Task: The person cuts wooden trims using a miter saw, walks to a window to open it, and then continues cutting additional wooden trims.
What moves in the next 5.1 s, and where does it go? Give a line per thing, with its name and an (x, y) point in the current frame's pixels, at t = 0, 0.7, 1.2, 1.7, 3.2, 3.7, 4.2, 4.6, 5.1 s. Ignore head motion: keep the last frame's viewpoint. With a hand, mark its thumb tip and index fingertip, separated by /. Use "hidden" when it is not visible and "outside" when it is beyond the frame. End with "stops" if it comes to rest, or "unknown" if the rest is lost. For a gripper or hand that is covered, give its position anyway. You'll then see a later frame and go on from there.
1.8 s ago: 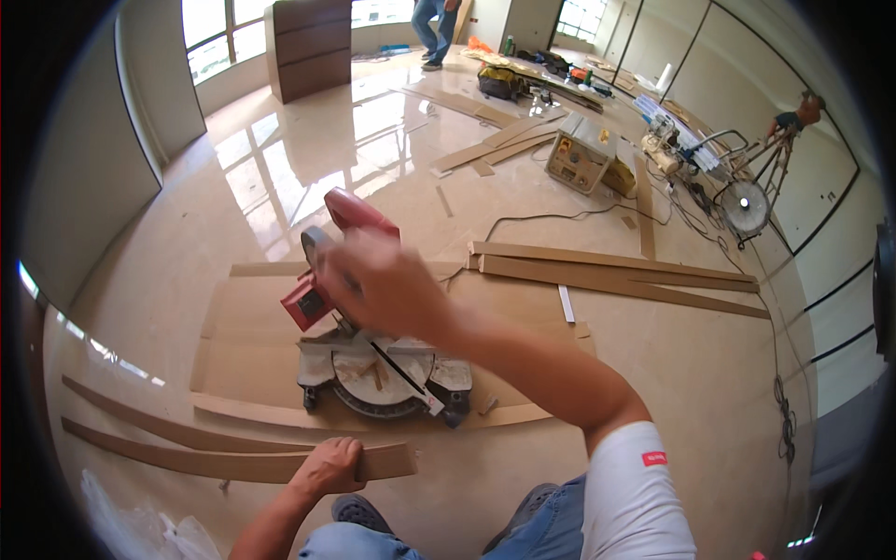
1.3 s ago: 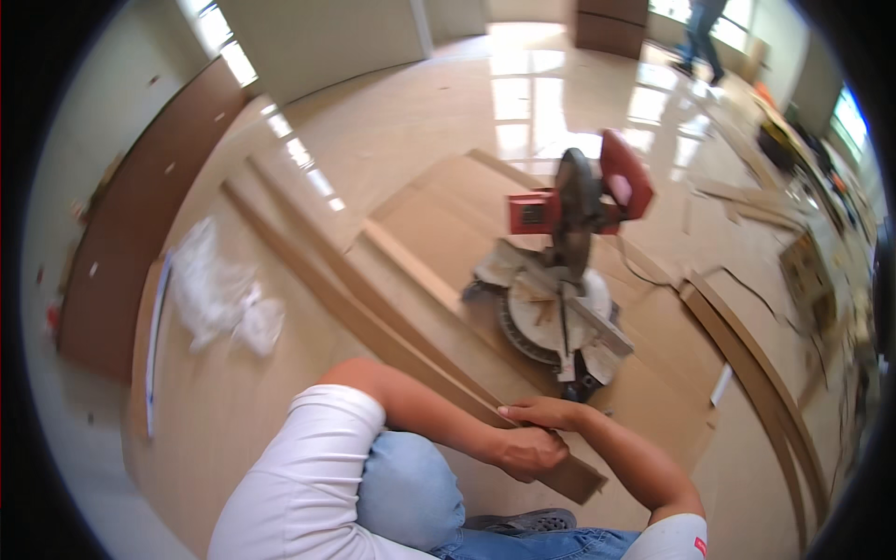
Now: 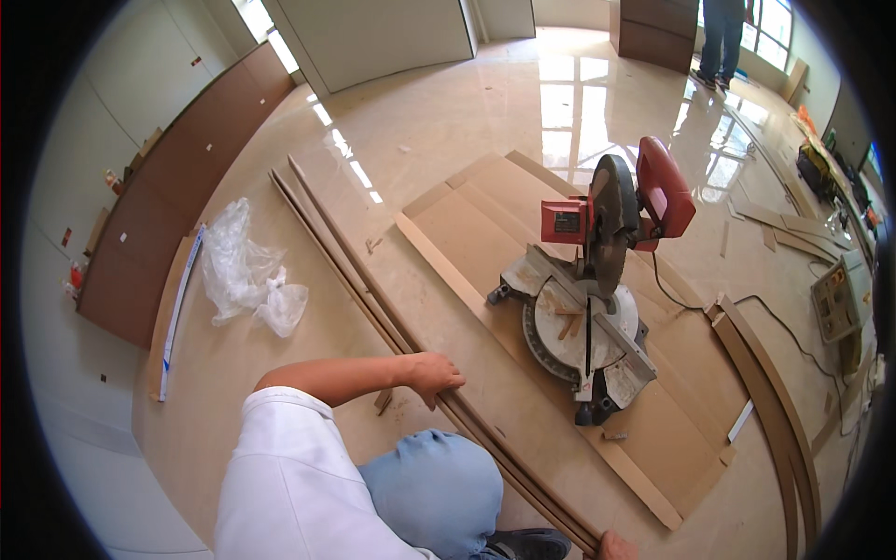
bundle of long brown wooden trims: (455, 406) (441, 405) (519, 456) (543, 459) (650, 502) (673, 502) (670, 427) (665, 432) (717, 486)
left hand: (430, 405)/(454, 385) (420, 381)/(425, 373) (464, 417)/(473, 407) (559, 414)/(566, 394) (508, 378)/(522, 369) (616, 440)/(631, 434) (627, 416)/(656, 404) (638, 392)/(660, 378) (631, 392)/(663, 376)
right hand: (588, 554)/(603, 543) outside (623, 543)/(640, 531) (620, 513)/(629, 506) (681, 539)/(688, 530) (650, 491)/(666, 479) (710, 506)/(716, 497) (715, 514)/(725, 505) (652, 430)/(672, 416)

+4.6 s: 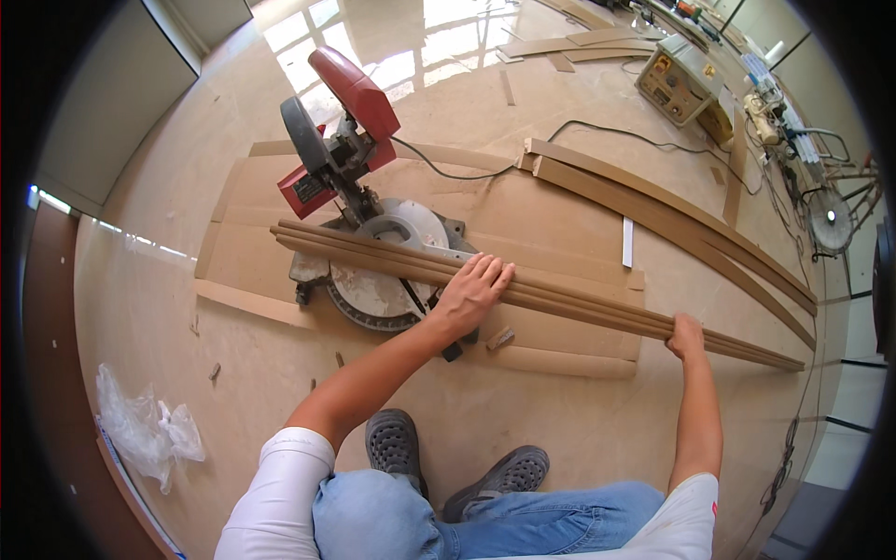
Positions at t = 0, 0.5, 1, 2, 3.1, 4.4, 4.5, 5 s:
bundle of long brown wooden trims: (560, 301) (676, 323) (702, 340) (700, 339) (721, 342) (735, 348) (734, 346) (725, 330)
left hand: (498, 289)/(513, 262) (494, 290)/(514, 257) (487, 292)/(503, 256) (511, 302)/(517, 269) (489, 305)/(495, 268) (524, 322)/(533, 290) (554, 334)/(568, 303) (548, 353)/(565, 328)
right hand: (672, 336)/(676, 324) (546, 307)/(557, 283) (646, 325)/(648, 313) (596, 315)/(606, 296) (602, 326)/(606, 294) (589, 342)/(590, 311) (622, 351)/(623, 322) (662, 326)/(658, 308)

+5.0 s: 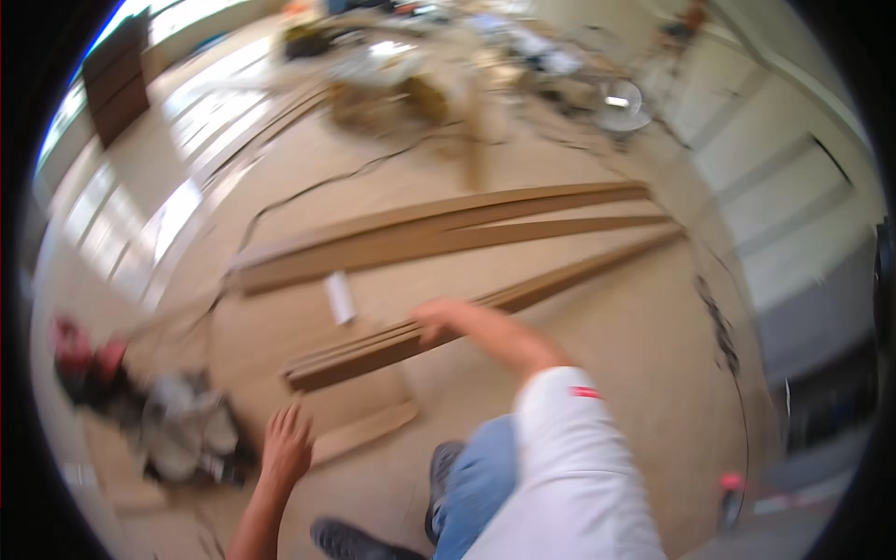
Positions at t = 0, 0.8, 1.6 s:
bundle of long brown wooden trims: (490, 308) (494, 277) (458, 279)
left hand: (306, 447)/(304, 419) (306, 466)/(303, 450) (307, 465)/(303, 446)
right hand: (422, 346)/(413, 330) (395, 325)/(389, 294) (309, 408)/(298, 375)

